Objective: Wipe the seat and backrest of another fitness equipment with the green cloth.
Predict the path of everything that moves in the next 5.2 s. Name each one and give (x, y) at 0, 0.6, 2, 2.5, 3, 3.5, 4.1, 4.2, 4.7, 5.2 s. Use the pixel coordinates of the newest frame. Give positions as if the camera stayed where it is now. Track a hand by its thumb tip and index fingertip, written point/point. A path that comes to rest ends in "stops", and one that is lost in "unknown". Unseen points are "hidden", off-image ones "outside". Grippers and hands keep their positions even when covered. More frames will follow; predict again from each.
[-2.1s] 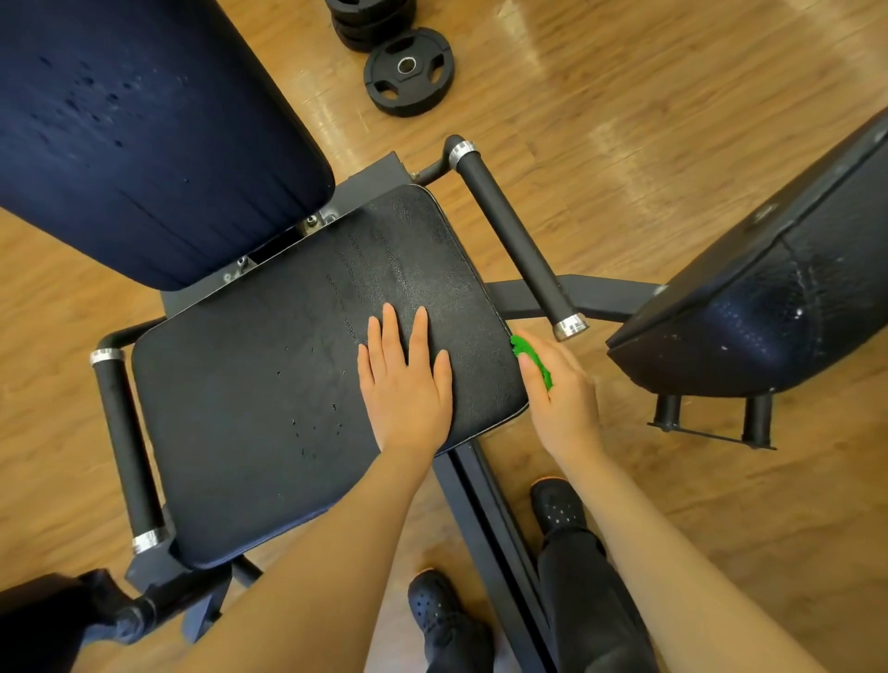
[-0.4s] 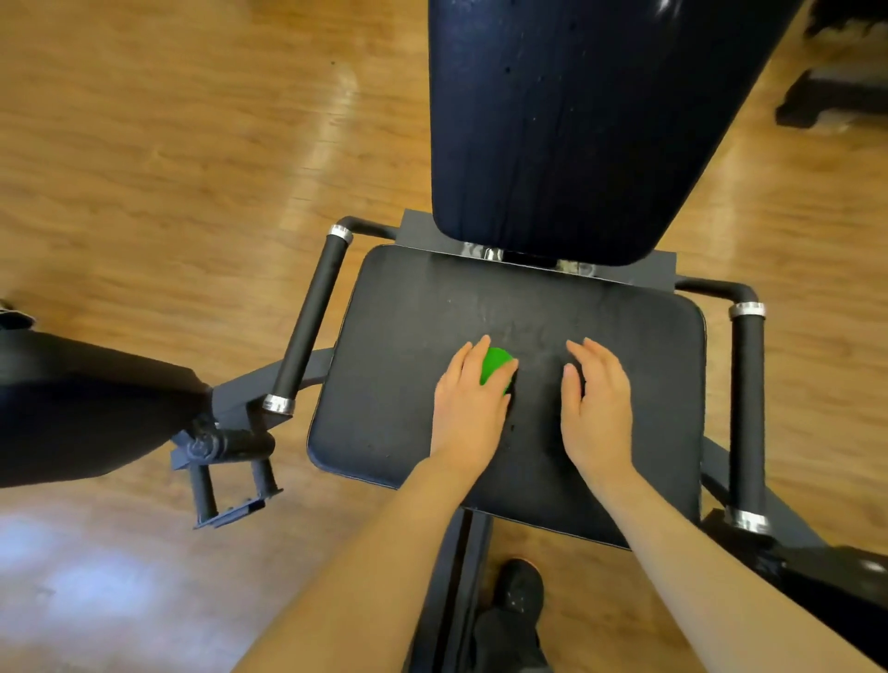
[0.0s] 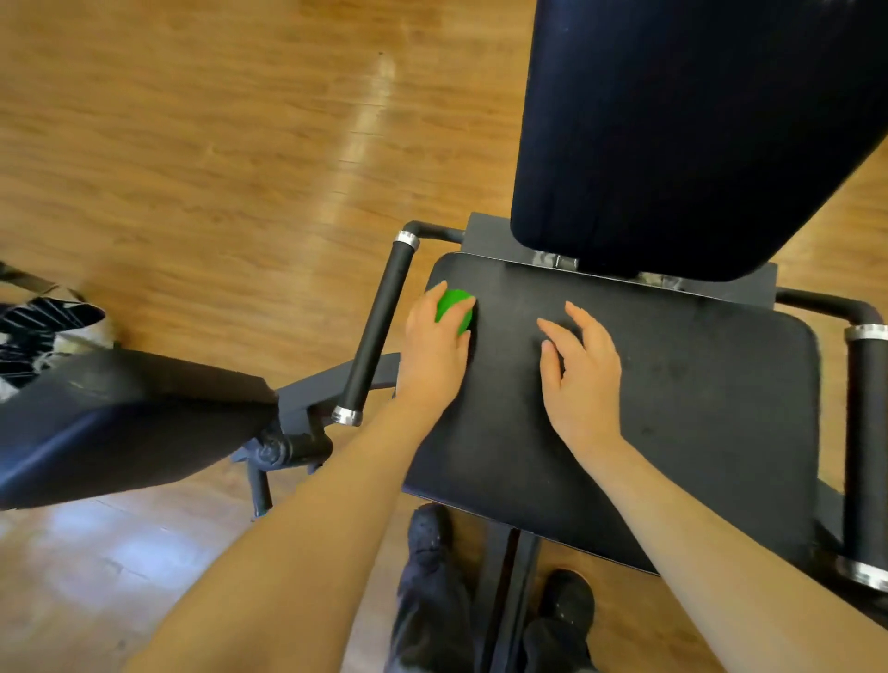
green and black cleaning pad: (455, 309) (439, 260) (406, 318) (415, 304) (382, 410) (392, 393) (373, 440) (371, 454) (382, 476) (382, 477)
left hand: (458, 336)/(461, 303) (429, 274)/(442, 247) (421, 328)/(418, 296) (420, 312)/(419, 282) (385, 424)/(385, 387) (392, 402)/(388, 368) (375, 444)/(363, 413) (374, 460)/(359, 431) (399, 481)/(352, 464) (402, 481)/(353, 466)
right hand: (550, 345)/(545, 322) (457, 303)/(471, 276) (467, 305)/(471, 275) (465, 304)/(471, 275) (440, 347)/(449, 315) (429, 376)/(440, 342) (438, 413)/(434, 378) (457, 433)/(453, 397) (522, 477)/(512, 438) (521, 482)/(513, 438)

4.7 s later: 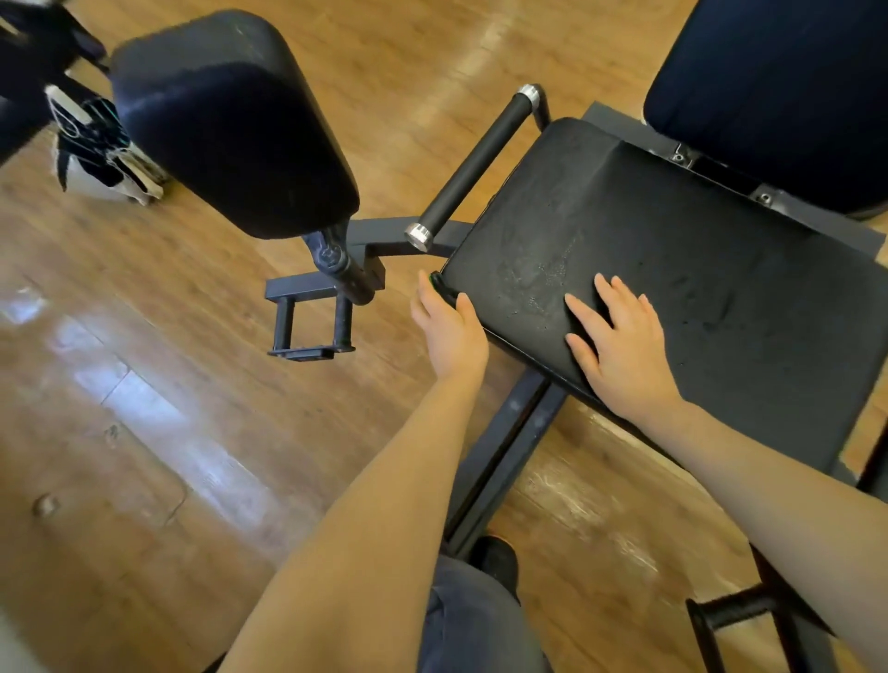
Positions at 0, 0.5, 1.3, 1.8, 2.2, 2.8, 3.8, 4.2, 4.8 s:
green and black cleaning pad: (443, 289) (442, 290) (442, 288) (446, 317) (428, 311) (481, 350) (507, 357) (534, 373) (620, 426)
left hand: (458, 295)/(417, 270) (461, 298)/(417, 273) (459, 294)/(418, 273) (474, 320)/(422, 309) (436, 311)/(410, 299) (488, 340)/(458, 329) (511, 356)/(483, 343) (542, 374)/(508, 358) (638, 432)/(601, 410)
right hand: (574, 333)/(575, 297) (574, 332)/(575, 299) (574, 328)/(573, 294) (573, 331)/(554, 293) (516, 307)/(487, 283) (518, 306)/(488, 283) (515, 304)/(487, 281) (535, 319)/(505, 296) (638, 387)/(601, 363)

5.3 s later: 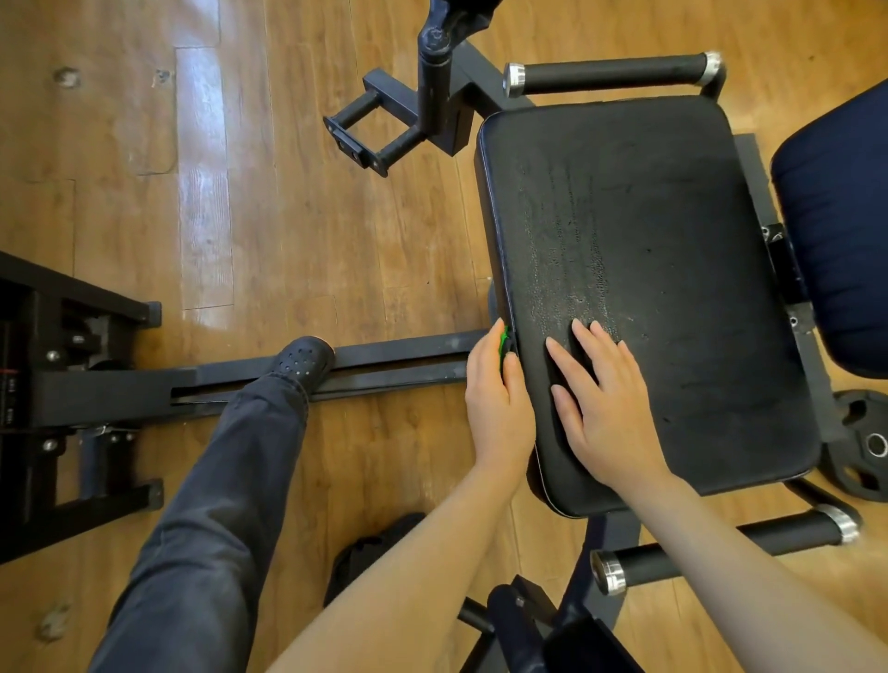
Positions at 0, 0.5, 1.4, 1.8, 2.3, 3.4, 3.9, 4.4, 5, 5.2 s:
green and black cleaning pad: (505, 347) (515, 399) (533, 413) (633, 361) (831, 353) outside hidden hidden hidden hidden
left hand: (508, 356)/(499, 321) (519, 413)/(509, 377) (550, 420)/(529, 365) (657, 372)/(640, 292) (863, 373)/(863, 276) outside unknown
right hand: (560, 381)/(554, 338) (562, 397)/(559, 353) (617, 418)/(629, 362) (822, 473)/(852, 396) outside outside unknown

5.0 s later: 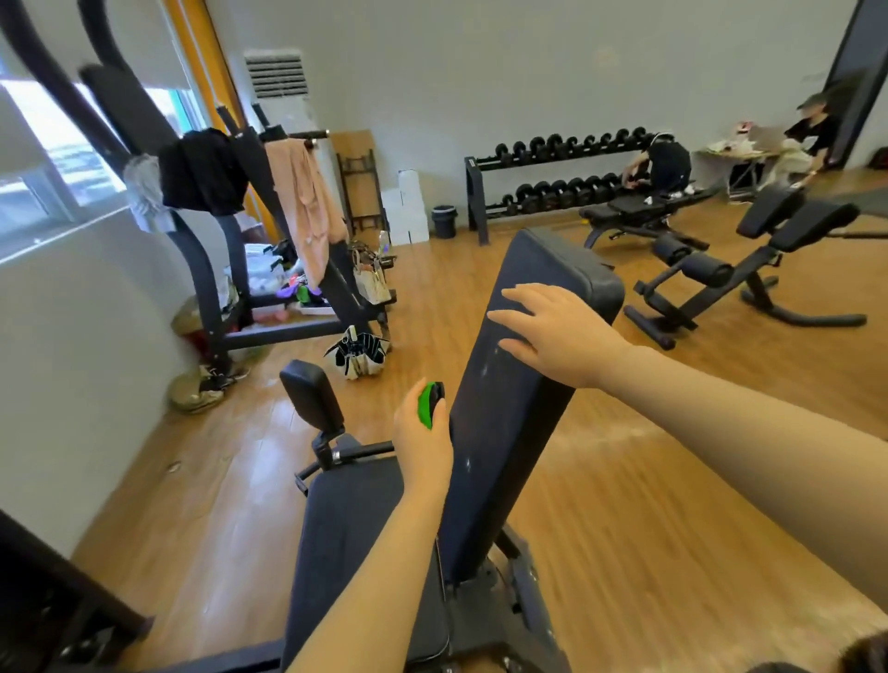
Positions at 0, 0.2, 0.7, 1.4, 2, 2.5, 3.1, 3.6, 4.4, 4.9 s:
green and black cleaning pad: (430, 402) (456, 347) (502, 260) (510, 244) (510, 248) (521, 275) (535, 301) (527, 315) (519, 340) (467, 321)
left hand: (441, 399)/(426, 374) (467, 343)/(452, 319) (513, 260)/(495, 238) (511, 236)/(514, 228) (513, 238)/(514, 230) (523, 267)/(526, 252) (540, 297)/(541, 276) (534, 317)/(534, 293) (524, 340)/(521, 316) (463, 312)/(461, 302)
right hand: (502, 343)/(490, 311) (520, 294)/(512, 269) (551, 231)/(533, 228) (542, 231)/(525, 229) (538, 233)/(524, 227) (540, 231)/(528, 235) (544, 239)/(525, 229) (545, 237)/(524, 229) (544, 236)/(524, 229) (513, 264)/(503, 264)

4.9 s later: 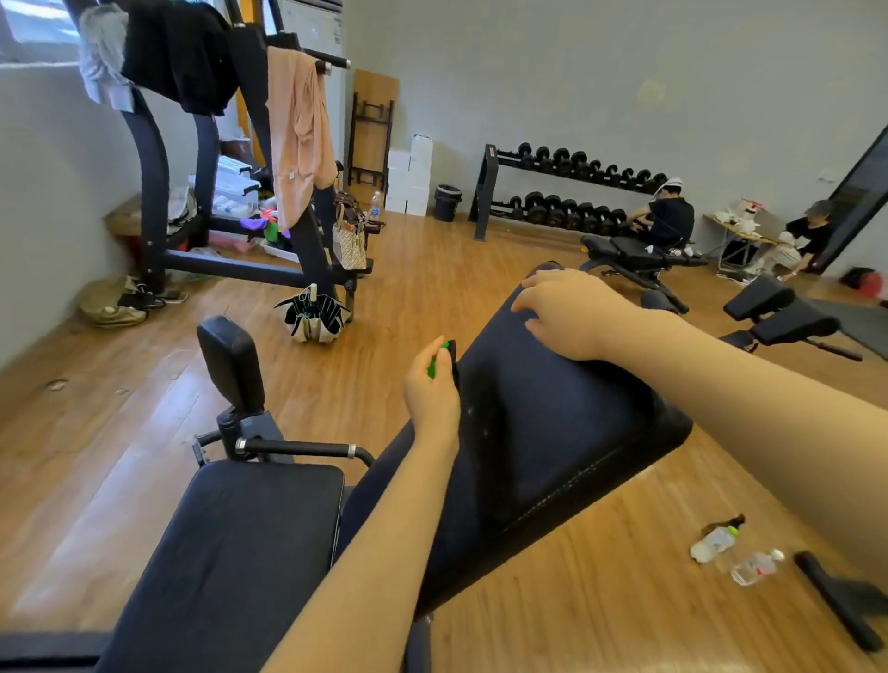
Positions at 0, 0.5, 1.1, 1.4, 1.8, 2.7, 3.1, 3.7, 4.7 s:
green and black cleaning pad: (443, 362) (475, 344) (439, 366) (453, 370) (464, 439) (440, 470) (483, 462) (404, 479) (430, 463)
left hand: (442, 350)/(443, 333) (480, 340)/(485, 322) (440, 363)/(445, 345) (459, 368)/(462, 349) (473, 440)/(476, 408) (450, 474)/(447, 445) (495, 463)/(488, 431) (412, 476)/(410, 454) (441, 469)/(438, 439)
right hand: (528, 311)/(514, 304) (508, 318)/(506, 314) (488, 341)/(498, 322) (483, 351)/(491, 328) (482, 352)/(487, 331) (482, 350)/(486, 339) (482, 351)/(486, 339) (478, 368)/(473, 360) (450, 395)/(451, 391)

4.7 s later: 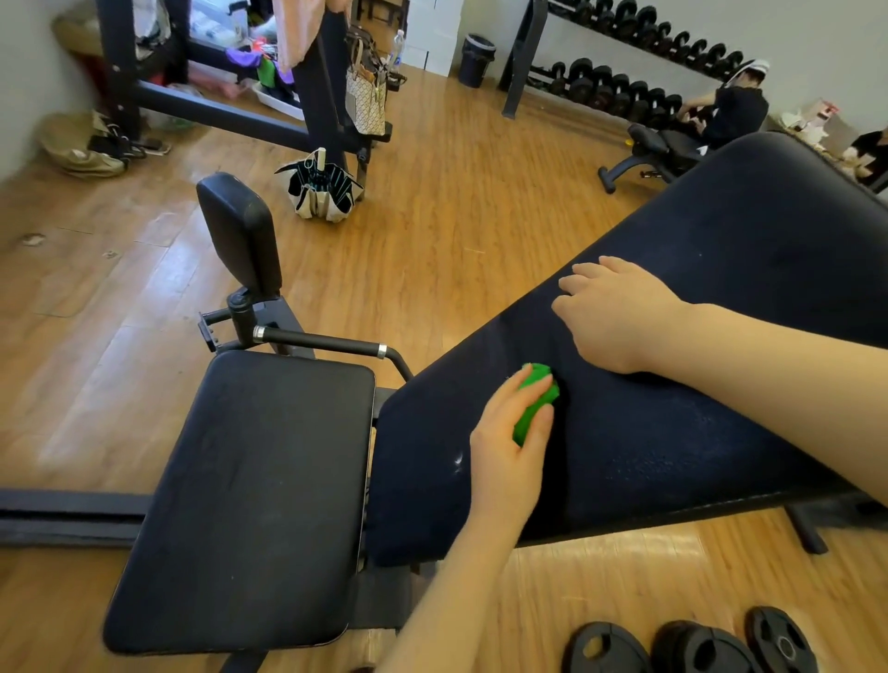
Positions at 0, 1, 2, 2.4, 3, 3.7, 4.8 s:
green and black cleaning pad: (534, 400) (493, 395) (468, 392) (460, 350) (395, 392) (409, 409) (417, 452)
left hand: (546, 408)/(549, 372) (503, 394)/(503, 365) (478, 397)/(474, 368) (465, 349)/(465, 333) (397, 391)/(399, 379) (414, 413)/(412, 396) (423, 457)/(420, 430)
right hand: (565, 315)/(556, 308) (534, 339)/(530, 319) (505, 345)/(503, 327) (494, 356)/(494, 331) (478, 370)/(475, 332) (477, 372)/(472, 338) (486, 396)/(473, 374)

